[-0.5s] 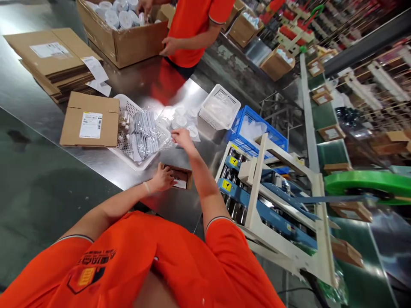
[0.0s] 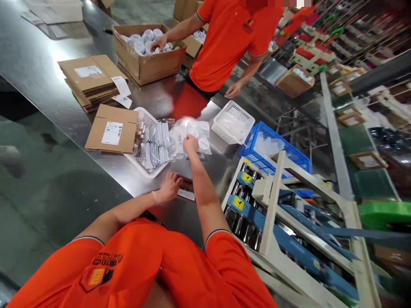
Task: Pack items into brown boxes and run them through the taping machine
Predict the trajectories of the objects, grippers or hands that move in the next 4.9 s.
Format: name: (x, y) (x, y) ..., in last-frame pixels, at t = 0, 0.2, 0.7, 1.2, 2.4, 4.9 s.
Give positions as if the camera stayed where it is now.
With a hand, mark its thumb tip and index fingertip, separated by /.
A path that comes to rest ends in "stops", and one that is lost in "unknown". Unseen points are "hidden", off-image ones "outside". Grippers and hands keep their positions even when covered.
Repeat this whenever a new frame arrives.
small brown cardboard box: (184, 188) (187, 188) (179, 188) (184, 189) (232, 181) hidden
small brown cardboard box: (112, 129) (112, 129) (112, 129) (112, 129) hidden (201, 202)
clear bag with white part: (190, 134) (201, 156) (180, 184) (183, 186) hidden hidden
left hand: (178, 184)/(181, 184) (171, 179)/(175, 176) (172, 178)/(171, 174) (182, 192)/(175, 191) (225, 183)/(228, 171) unknown
right hand: (191, 138)/(188, 139) (207, 152)/(205, 156) (196, 184)/(192, 183) (184, 188)/(187, 193) (199, 202)/(203, 201) (200, 207)/(192, 201)

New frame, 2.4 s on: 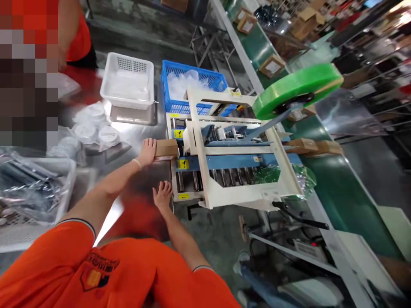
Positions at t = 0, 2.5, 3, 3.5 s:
small brown cardboard box: hidden (143, 199) (134, 206) (129, 206)
right hand: (154, 189)/(159, 184) (145, 205)/(135, 206) (125, 214)/(126, 211) (125, 202)/(128, 195)

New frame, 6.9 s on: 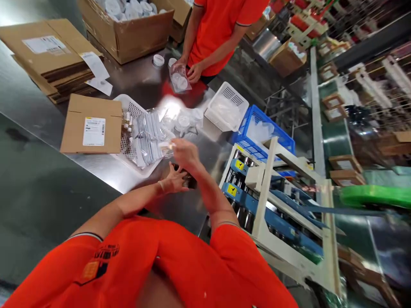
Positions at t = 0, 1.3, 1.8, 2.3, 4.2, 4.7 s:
white paper packet: hidden (160, 132) (158, 126) (160, 127) (179, 173) (181, 175)
right hand: (173, 150)/(169, 147) (162, 128)/(162, 132) (163, 132)/(157, 129) (162, 131)/(161, 133) (181, 177)/(184, 176) (191, 176)/(186, 170)

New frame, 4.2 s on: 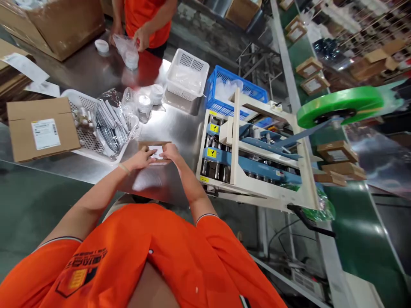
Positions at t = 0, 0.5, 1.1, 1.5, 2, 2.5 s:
small brown cardboard box: (155, 153) (155, 154) (155, 154) (154, 152) (155, 155) (171, 143)
left hand: (156, 160)/(155, 156) (158, 165)/(160, 155) (159, 163)/(154, 152) (156, 159)/(150, 155) (155, 155)/(152, 140) (167, 150)/(162, 134)
right hand: (159, 155)/(161, 153) (167, 151)/(162, 147) (160, 152)/(159, 153) (156, 156)/(161, 156) (159, 166)/(156, 144) (173, 152)/(183, 143)

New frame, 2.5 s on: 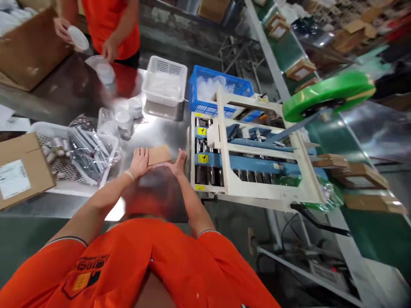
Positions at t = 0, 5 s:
small brown cardboard box: (19, 169) (153, 179)
left hand: (155, 165)/(147, 149) (147, 181)/(131, 167)
right hand: (163, 165)/(172, 153) (152, 187)/(156, 169)

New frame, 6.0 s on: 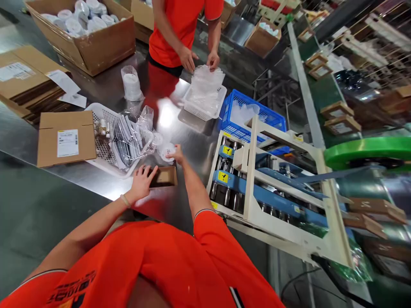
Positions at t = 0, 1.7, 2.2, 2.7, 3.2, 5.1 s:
white paper packet: hidden hidden hidden (140, 128) (146, 126) (161, 171)
left hand: (150, 187)/(157, 167) (169, 189)/(170, 183) (166, 188)/(164, 184) (168, 189)/(166, 185) (167, 188)/(165, 185) (161, 178)/(156, 174)
right hand: (166, 154)/(174, 145) (114, 124)/(113, 123) (167, 151)/(164, 151) (139, 133)/(139, 131) (152, 126)/(153, 130) unknown

